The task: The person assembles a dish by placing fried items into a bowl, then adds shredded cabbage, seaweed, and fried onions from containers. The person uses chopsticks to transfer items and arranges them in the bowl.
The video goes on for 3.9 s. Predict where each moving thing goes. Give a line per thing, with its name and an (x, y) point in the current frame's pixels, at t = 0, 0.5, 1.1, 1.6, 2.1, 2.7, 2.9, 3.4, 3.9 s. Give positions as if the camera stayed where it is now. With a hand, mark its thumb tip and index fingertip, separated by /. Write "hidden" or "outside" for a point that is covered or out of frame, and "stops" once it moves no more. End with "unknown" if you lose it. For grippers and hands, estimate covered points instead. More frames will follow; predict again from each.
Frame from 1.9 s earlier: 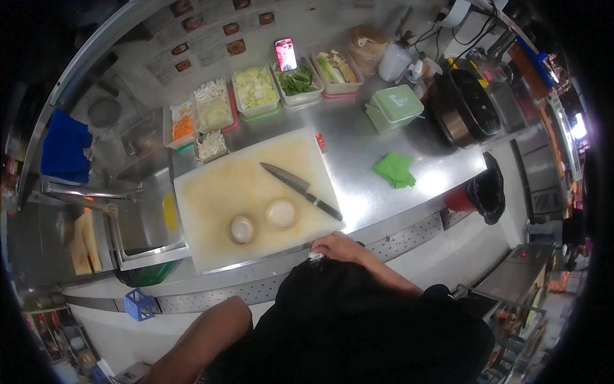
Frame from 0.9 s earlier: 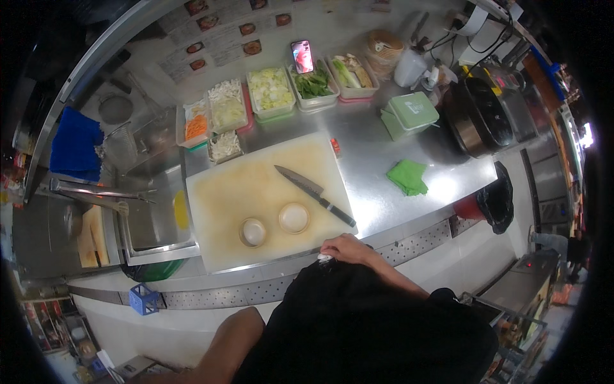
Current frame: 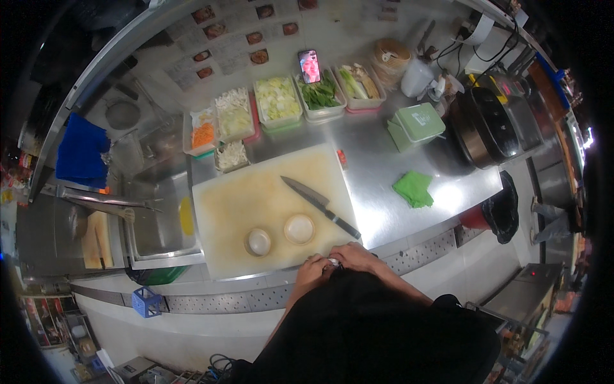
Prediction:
left hand: (333, 269)/(330, 265) (336, 264)/(331, 263) (338, 261)/(332, 262) (338, 260)/(331, 262) (336, 263)/(330, 264) (335, 265)/(330, 265) (335, 265)/(330, 264) (338, 265)/(331, 264) (324, 261)/(320, 260)

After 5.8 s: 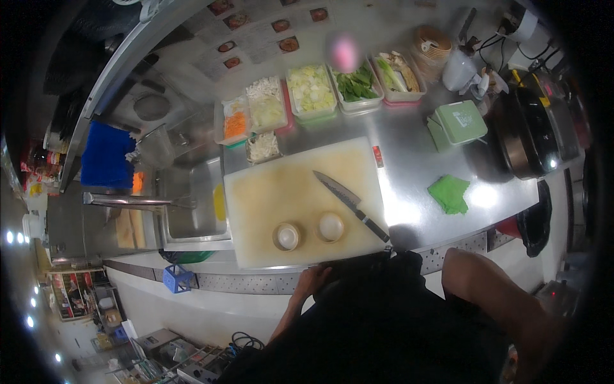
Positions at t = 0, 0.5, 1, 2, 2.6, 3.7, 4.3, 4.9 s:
left hand: (330, 268)/(325, 270) (318, 295)/(314, 296) (325, 297)/(322, 300) (325, 283)/(323, 287) (324, 290)/(321, 293) stops

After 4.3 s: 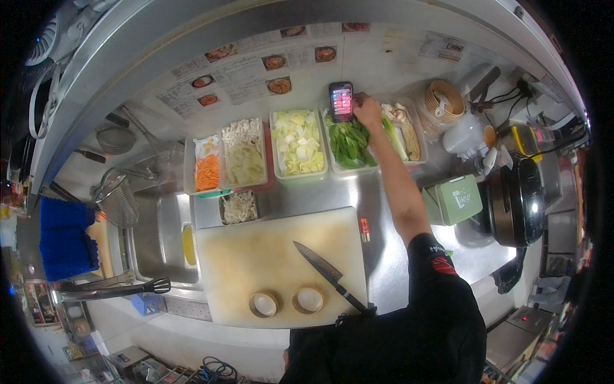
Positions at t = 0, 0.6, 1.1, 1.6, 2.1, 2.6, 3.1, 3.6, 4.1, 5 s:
small tan bowl: (264, 304) (264, 304) (264, 304) (264, 304) (264, 304) (264, 304) (264, 304) (264, 304) (264, 304) (248, 368)
left hand: (296, 337)/(293, 338) (295, 338)/(292, 338) (294, 338)/(291, 338) (294, 340)/(290, 340) (329, 337)/(331, 325) (328, 348)/(330, 337) (322, 350)/(322, 333) (321, 349)/(322, 336) (308, 352)/(313, 355) outside/(270, 379)
right hand: (349, 101)/(355, 96) (343, 102)/(353, 100) (349, 110)/(354, 101) (351, 119)/(361, 99) (337, 329)/(337, 323) (333, 346)/(340, 335) (325, 348)/(328, 340) (321, 339)/(327, 330) (304, 310)/(315, 302) (246, 356)/(241, 351)

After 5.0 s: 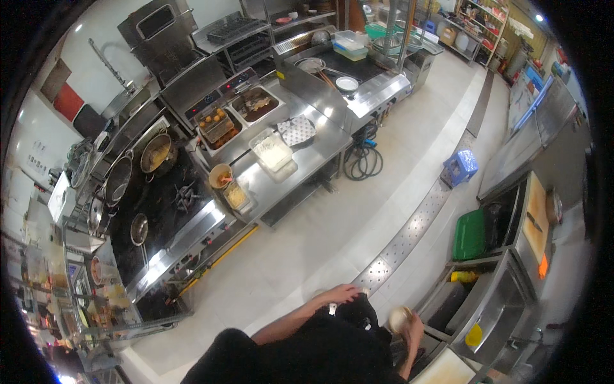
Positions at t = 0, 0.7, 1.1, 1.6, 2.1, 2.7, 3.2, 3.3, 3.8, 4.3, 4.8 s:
small tan bowl: (400, 321) (297, 178) (308, 167) (302, 161) (269, 161) (199, 152) (202, 144) (203, 145) (199, 144) (197, 133) (204, 126)
long wooden chopsticks: (329, 82) (329, 82) (329, 82) (347, 80) (311, 71) (224, 80) (219, 100) (216, 94) (208, 102) (218, 93) (209, 79)
golden fried ball: hidden hidden hidden hidden hidden (217, 116) (217, 116) (217, 116) (217, 116) (217, 116) (199, 117)
left hand: (358, 290)/(356, 289) (286, 186)/(289, 188) (299, 181)/(299, 186) (295, 176)/(295, 180) (262, 178)/(265, 181) (196, 163)/(201, 165) (201, 156)/(204, 156) (202, 156)/(205, 156) (198, 155)/(201, 154) (195, 143)/(198, 142) (201, 133)/(204, 133)
right hand: (405, 324)/(409, 318) (345, 89)/(337, 82) (333, 94)/(332, 93) (342, 81)/(338, 78) (315, 69)/(308, 78) (216, 85)/(220, 93) (212, 107)/(219, 109) (210, 101)/(216, 103) (204, 111)/(209, 110) (213, 103)/(215, 103) (210, 86)/(211, 88)

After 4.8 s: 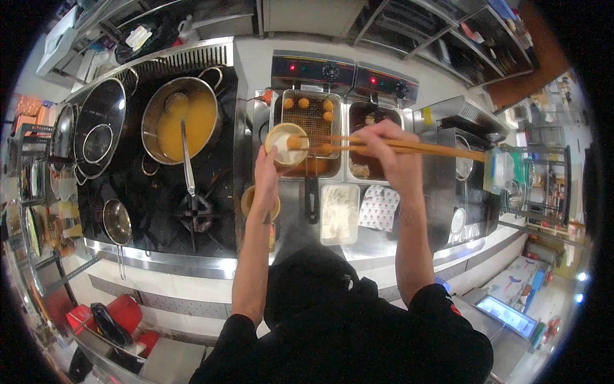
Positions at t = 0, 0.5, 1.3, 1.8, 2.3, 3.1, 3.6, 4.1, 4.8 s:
small tan bowl: (287, 145) (289, 151) (287, 153) (285, 149) (287, 150) (280, 150) (317, 151) (438, 205) (483, 249)
long wooden chopsticks: (389, 146) (376, 115) (362, 110) (400, 158) (365, 130) (363, 128) (415, 179) (509, 286) (462, 236)
golden fried ball: (294, 143) (299, 144) (293, 145) (291, 144) (284, 155) (276, 143) (293, 144) (371, 174) (442, 227)
golden fried ball: (328, 116) (328, 116) (326, 115) (296, 138) (291, 142) (290, 141) (310, 139) (390, 172) (453, 230)
golden fried ball: (327, 149) (327, 149) (327, 149) (327, 149) (327, 149) (328, 143) (316, 154) (382, 186) (442, 237)
left hand: (274, 147)/(278, 139) (282, 157)/(279, 145) (279, 163)/(276, 149) (270, 152)/(275, 145) (269, 153)/(275, 146) (265, 154)/(273, 148) (291, 152)/(297, 144) (390, 192)/(389, 177) (452, 240)/(450, 228)
right hand: (368, 134)/(364, 135) (354, 108)/(356, 107) (345, 104)/(348, 104) (371, 144)/(370, 141) (346, 129)/(348, 128) (344, 129)/(345, 127) (390, 165)/(388, 161) (523, 286)/(511, 280) (458, 244)/(457, 241)

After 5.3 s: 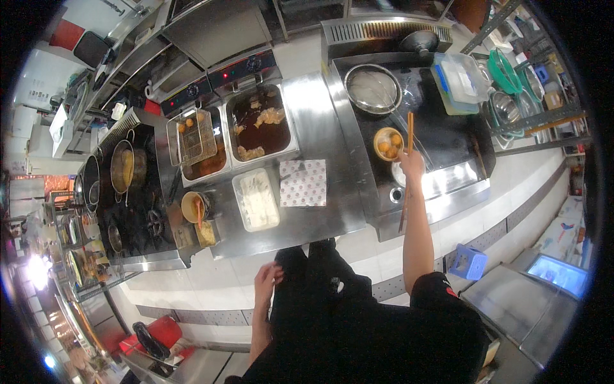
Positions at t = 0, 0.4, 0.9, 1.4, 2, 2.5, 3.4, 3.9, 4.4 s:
small tan bowl: hidden hidden outside outside (230, 370) (131, 249) (129, 183) (137, 166) (132, 175)
long wooden chopsticks: (408, 163) (411, 137) (318, 155) (247, 287) (224, 266) (203, 129) (206, 123) (184, 147) (215, 118)
golden fried ball: (201, 117) (201, 117) (201, 117) (201, 117) (201, 117) (201, 117) (193, 120) (163, 161) (182, 176)
left hand: (275, 269)/(277, 263) (288, 329)/(290, 328) (280, 375)/(286, 371) outside (248, 356)/(246, 355) (163, 248)/(165, 243) (160, 189)/(164, 188) (162, 170)/(165, 166) (160, 180)/(164, 176)
right hand: (397, 151)/(400, 151) (390, 140)/(399, 141) (309, 164)/(320, 157) (241, 293)/(247, 276) (211, 271)/(215, 247) (192, 130)/(195, 128) (195, 118)/(197, 118) (176, 137)/(178, 142) (204, 113)/(206, 115)

